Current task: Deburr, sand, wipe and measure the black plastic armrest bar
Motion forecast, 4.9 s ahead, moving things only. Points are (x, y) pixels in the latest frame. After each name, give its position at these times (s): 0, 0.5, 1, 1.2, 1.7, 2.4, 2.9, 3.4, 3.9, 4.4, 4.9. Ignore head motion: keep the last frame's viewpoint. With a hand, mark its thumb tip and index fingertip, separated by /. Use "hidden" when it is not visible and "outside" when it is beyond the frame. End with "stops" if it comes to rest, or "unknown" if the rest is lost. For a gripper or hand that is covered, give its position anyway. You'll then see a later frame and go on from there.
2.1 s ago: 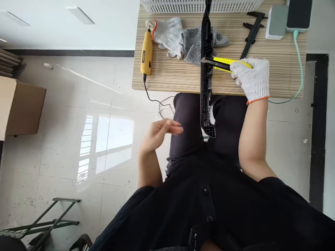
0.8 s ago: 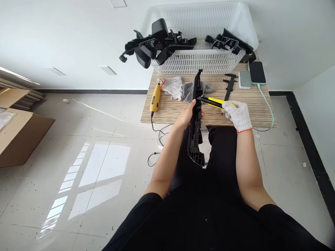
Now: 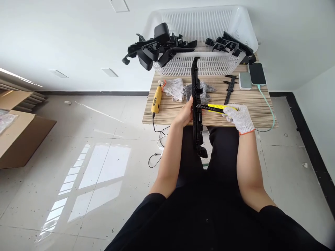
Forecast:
black plastic armrest bar: (197, 109) (198, 109) (197, 110) (197, 109) (197, 109) (197, 109) (197, 109) (197, 109) (195, 112) (194, 121) (194, 121)
left hand: (194, 94)/(202, 101) (193, 95)/(203, 101) (193, 99)/(202, 99) (193, 99)/(202, 99) (193, 99)/(202, 99) (193, 99)/(201, 97) (193, 99)/(201, 99) (192, 99)/(201, 99) (191, 97)/(200, 96) (187, 94)/(198, 97) (186, 94)/(196, 97)

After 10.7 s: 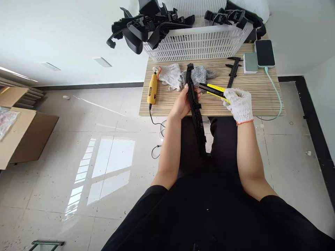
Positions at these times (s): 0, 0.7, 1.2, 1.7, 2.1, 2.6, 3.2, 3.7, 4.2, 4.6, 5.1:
black plastic armrest bar: (195, 111) (196, 111) (196, 111) (196, 111) (196, 111) (196, 114) (196, 117) (197, 116) (197, 123) (196, 116) (194, 115)
yellow utility knife: (217, 91) (217, 91) (215, 93) (214, 95) (211, 100) (213, 93) (214, 86) (214, 86) (214, 86) (244, 70) (234, 71)
grey and white sanding block: (251, 62) (251, 62) (251, 62) (251, 62) (251, 62) (251, 62) (251, 59) (240, 70) (197, 108) (227, 71) (204, 86)
black caliper: (233, 72) (233, 72) (233, 72) (233, 72) (233, 72) (233, 72) (233, 72) (233, 72) (233, 72) (249, 81) (252, 73)
left hand: (186, 84)/(197, 84) (186, 83)/(197, 84) (186, 83)/(196, 83) (186, 84)/(197, 83) (187, 84)/(197, 84) (187, 83)/(197, 84) (188, 83)/(198, 85) (197, 90)/(199, 84) (188, 81)/(198, 83) (185, 81)/(197, 84) (183, 82)/(190, 83)

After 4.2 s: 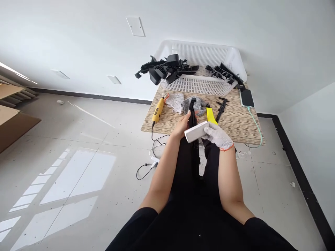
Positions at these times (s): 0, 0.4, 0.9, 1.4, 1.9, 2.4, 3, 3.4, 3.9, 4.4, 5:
black plastic armrest bar: (195, 144) (194, 137) (192, 137) (193, 136) (193, 137) (194, 137) (197, 136) stops
yellow utility knife: (211, 116) (233, 108) (226, 107) stops
grey and white sanding block: (197, 132) (221, 107) (204, 115) (196, 119) (195, 120) (195, 119) (200, 116) (209, 112) (204, 112) (203, 114) (206, 115)
black caliper: (221, 109) (236, 116) (238, 111) stops
left hand: (191, 110)/(198, 112) (189, 109)/(197, 112) (187, 109)/(192, 111) (186, 110)/(194, 110) (187, 112)/(192, 109) (185, 109)/(195, 109) (203, 130)/(201, 123) (203, 126)/(197, 132) (202, 126)/(199, 126) (203, 127)/(199, 125) (203, 127)/(198, 129)
right hand: (204, 126)/(201, 125) (228, 107)/(223, 107) (207, 111)/(207, 113) (200, 116)/(204, 107) (198, 117)/(204, 106) (198, 116)/(204, 108) (205, 114)/(210, 108) (210, 112)/(214, 106) (206, 113)/(209, 106) (205, 114)/(209, 107) (209, 115)/(211, 112)

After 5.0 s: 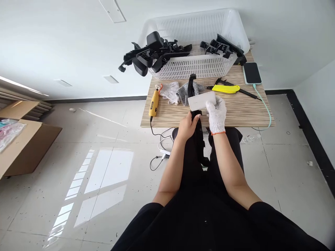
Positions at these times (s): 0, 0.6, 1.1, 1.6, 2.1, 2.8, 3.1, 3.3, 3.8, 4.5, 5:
grey and white sanding block: (202, 101) (196, 102) (198, 100) (201, 101) (203, 102) (195, 104) (206, 99) (200, 101) (200, 103) (209, 103) (204, 98)
right hand: (206, 100)/(209, 96) (204, 99)/(206, 99) (206, 96)/(208, 100) (207, 98)/(209, 102) (208, 101)/(211, 103) (205, 99)/(208, 102) (210, 98)/(214, 101) (209, 98)/(212, 101) (209, 100)/(212, 103) (227, 95)/(219, 99) (209, 98)/(214, 90)

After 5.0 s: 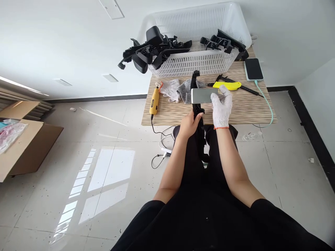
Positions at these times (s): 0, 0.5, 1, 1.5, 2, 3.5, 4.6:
right hand: (210, 95)/(215, 86) (211, 97)/(217, 89) (206, 99)/(213, 90) (211, 100)/(217, 93) (207, 102)/(208, 98) (210, 99)/(212, 97) (212, 96)/(215, 85)

